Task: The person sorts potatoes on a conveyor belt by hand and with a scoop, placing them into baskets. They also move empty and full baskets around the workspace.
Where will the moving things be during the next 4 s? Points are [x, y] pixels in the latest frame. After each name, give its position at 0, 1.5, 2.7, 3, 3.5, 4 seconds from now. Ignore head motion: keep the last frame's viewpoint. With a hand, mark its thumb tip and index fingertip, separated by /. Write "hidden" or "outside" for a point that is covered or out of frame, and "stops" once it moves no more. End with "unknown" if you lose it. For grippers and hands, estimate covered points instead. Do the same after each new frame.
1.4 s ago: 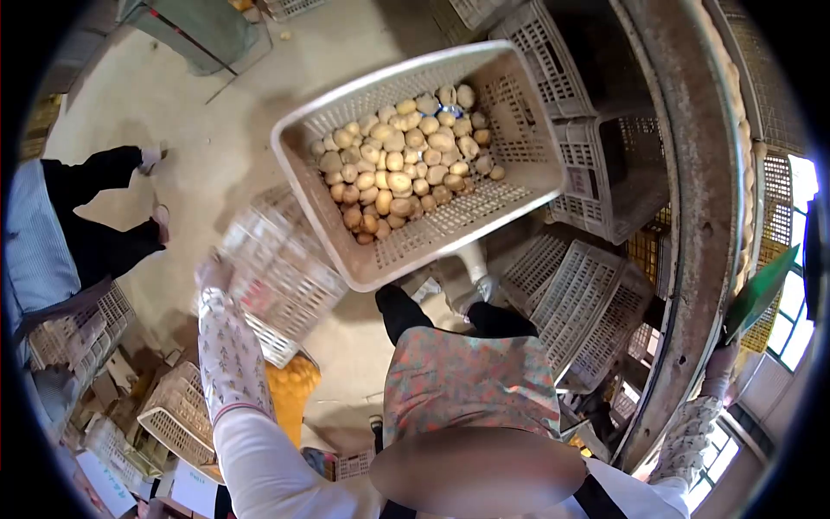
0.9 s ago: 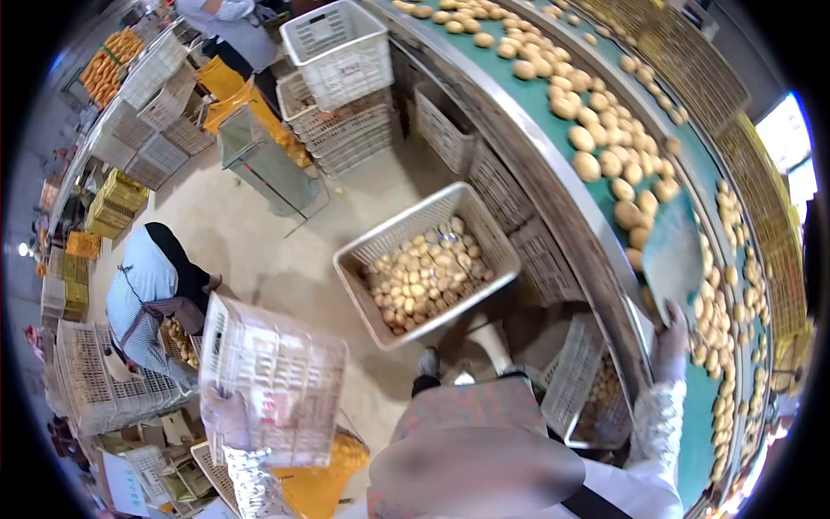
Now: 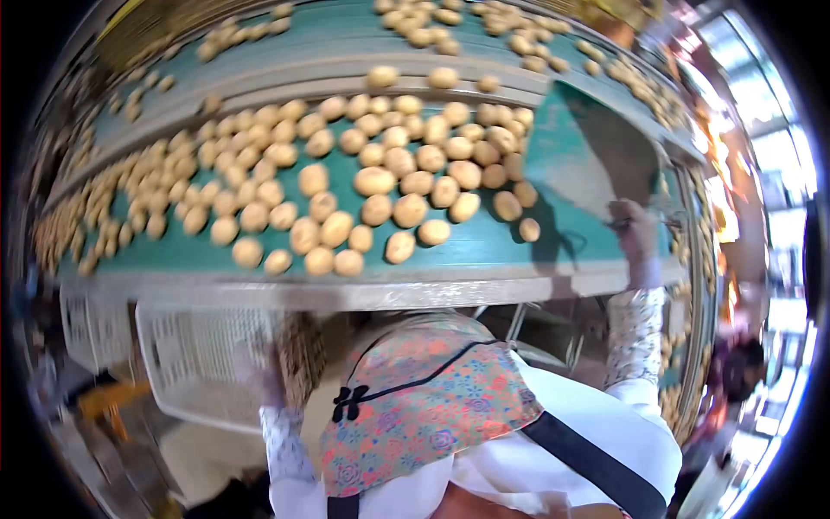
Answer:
white plastic basket: [220, 363] [126, 377] stops
green scoop: [590, 153] [93, 280] [145, 178] [83, 223] [80, 229] [186, 232]
scoopful of potatoes: hidden hidden [121, 175] [64, 231] hidden hidden
left hand: [269, 348]/[246, 343] [120, 346]/[124, 341] [121, 206]/[104, 185] [59, 259]/[48, 250] [69, 280]/[64, 275] [97, 210]/[90, 196]
right hand: [621, 218]/[618, 211] [113, 280]/[104, 269] [157, 210]/[150, 203] [95, 252]/[89, 251] [93, 245]/[88, 234] [187, 262]/[188, 259]

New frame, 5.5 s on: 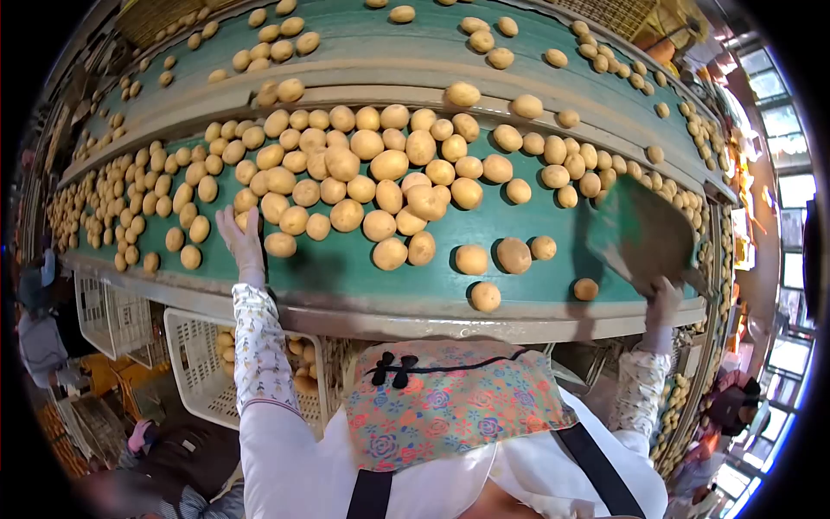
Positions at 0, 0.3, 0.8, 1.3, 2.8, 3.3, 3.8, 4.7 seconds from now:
green scoop: [642, 236] [548, 244] [345, 185] [110, 329] [95, 258] [128, 207] [248, 179] [96, 184]
scoopful of potatoes: hidden [526, 255] [297, 173] [108, 349] hidden hidden hidden hidden
left hand: [252, 214]/[230, 208] [290, 213]/[268, 191] [315, 204]/[268, 166] [123, 349]/[112, 346] [65, 276]/[60, 269] [103, 296]/[111, 290] [78, 265]/[84, 261] [78, 194]/[70, 176]
right hand: [651, 280]/[651, 276] [563, 289]/[567, 287] [374, 234]/[366, 225] [132, 336]/[116, 318] [105, 284]/[104, 280] [130, 214]/[129, 206] [256, 226]/[247, 216] [97, 212]/[94, 204]

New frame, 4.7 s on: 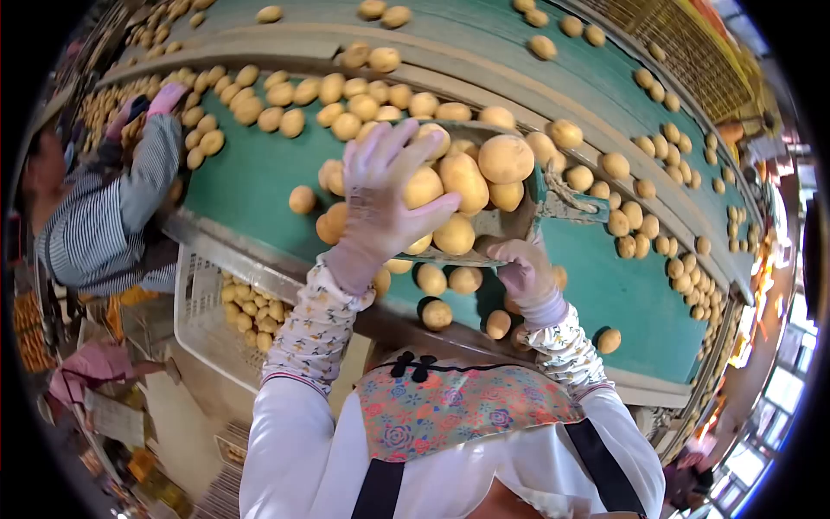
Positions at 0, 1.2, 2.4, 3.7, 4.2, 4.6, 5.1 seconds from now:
green scoop: [473, 192] [390, 223] [330, 166] [128, 119] [193, 196] [136, 134] [79, 134]
scoopful of potatoes: hidden hidden hidden hidden hidden [131, 123] [74, 135]
left hand: [452, 202]/[438, 140] [317, 209]/[324, 180] [217, 140]/[207, 120] [116, 172]/[106, 158] [127, 168]/[123, 139] [124, 136]/[120, 113] [76, 147]/[66, 138]
right hand: [493, 264]/[495, 250] [568, 323]/[578, 266] [365, 145]/[382, 138] [121, 124]/[130, 101] [184, 199]/[202, 187] [136, 129]/[146, 117] [79, 132]/[83, 116]

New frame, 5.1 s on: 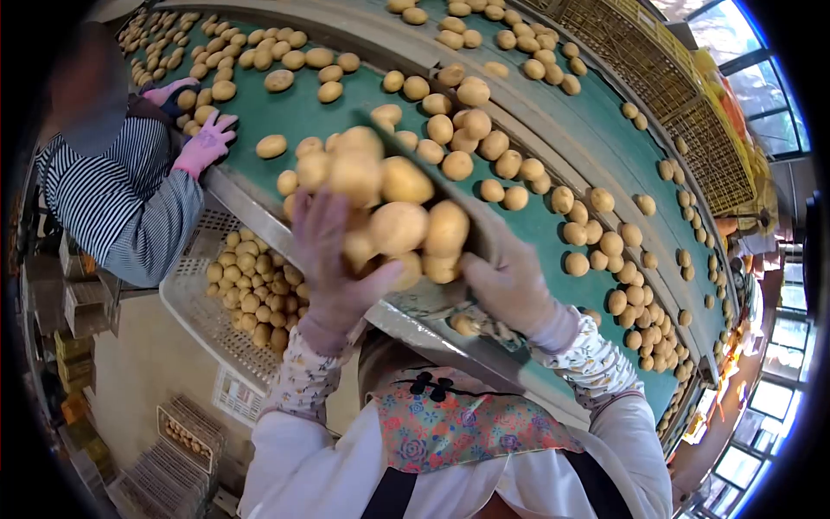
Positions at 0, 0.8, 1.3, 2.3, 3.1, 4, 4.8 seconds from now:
green scoop: [421, 227] [580, 373] [366, 182] [245, 81] [313, 89] [193, 88] [322, 81]
left hand: [400, 262]/[343, 195] [345, 183]/[326, 141] [336, 142]/[341, 97] [167, 130]/[166, 123] [297, 72]/[299, 43] [171, 113]/[158, 106] [248, 53]/[243, 38]
right hand: [476, 252]/[475, 197] [610, 394]/[605, 384] [403, 183]/[403, 169] [267, 86]/[280, 69] [343, 79]/[347, 78] [213, 85]/[222, 69] [345, 68]/[358, 71]

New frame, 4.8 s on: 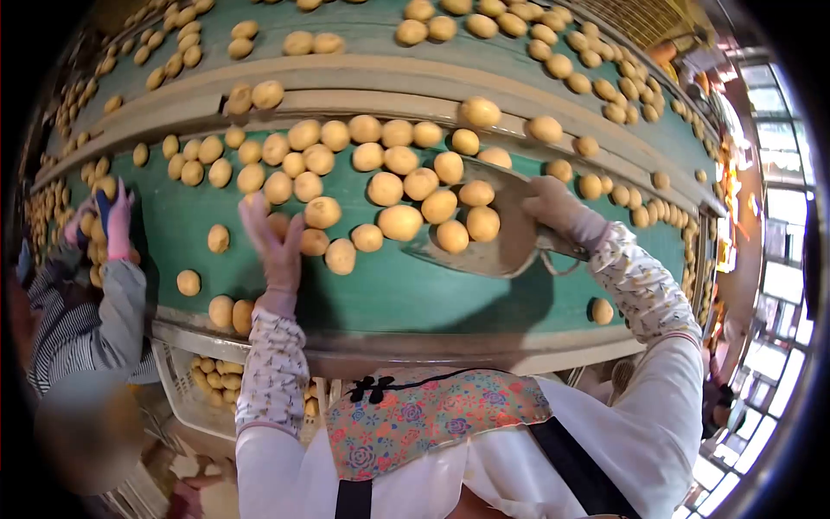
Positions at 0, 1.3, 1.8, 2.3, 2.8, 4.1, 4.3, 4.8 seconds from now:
green scoop: [477, 221] [556, 286] [477, 320] [415, 400] [599, 312] [66, 351] [54, 293] [236, 352]
left hand: [302, 221]/[259, 196] [393, 424]/[371, 377] [363, 343]/[329, 251] [305, 366]/[321, 332] [176, 310]/[154, 269] [77, 392]/[78, 387] [67, 336]/[58, 335] [64, 264]/[59, 251]
right hand: [526, 203]/[527, 194] [640, 316]/[634, 282] [582, 302]/[587, 272] [623, 423]/[648, 386] [635, 361]/[647, 366] [66, 354]/[59, 341] [60, 288]/[64, 280] [263, 408]/[294, 417]

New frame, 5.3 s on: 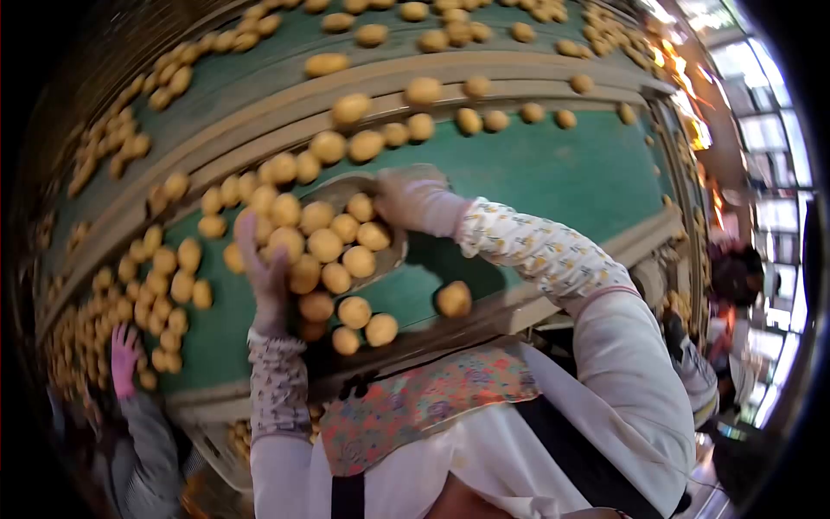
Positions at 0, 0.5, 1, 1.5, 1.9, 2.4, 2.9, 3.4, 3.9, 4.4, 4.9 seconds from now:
green scoop: [348, 234] [201, 467] [492, 184] [338, 189] [188, 301] [181, 504] [333, 200] [204, 255] [128, 348] [102, 466] [235, 272]
scoopful of potatoes: [322, 240] [201, 476] hidden hidden hidden hidden hidden hidden hidden hidden hidden
scoopful of potatoes: hidden hidden hidden [318, 192] [160, 324] [191, 518] hidden hidden hidden hidden hidden
scoopful of potatoes: hidden hidden hidden hidden hidden hidden hidden [192, 255] [113, 356] [135, 479] hidden
left hand: [283, 247]/[252, 219] [188, 487]/[172, 488] [285, 380]/[240, 348] [182, 314]/[148, 304] [141, 346]/[121, 328] [178, 507]/[169, 513] [269, 386]/[246, 355] [142, 379]/[121, 379] [113, 364]/[90, 347] [143, 484]/[140, 485] [128, 402]/[107, 389]
right hand: [379, 202]/[387, 201] [199, 446]/[190, 436] [570, 184]/[588, 174] [377, 153]/[389, 131] [197, 292]/[206, 286] [152, 478]/[143, 470] [395, 191]/[430, 160] [216, 224]/[224, 204] [121, 335]/[126, 319] [98, 447]/[91, 442] [238, 275]/[254, 261]

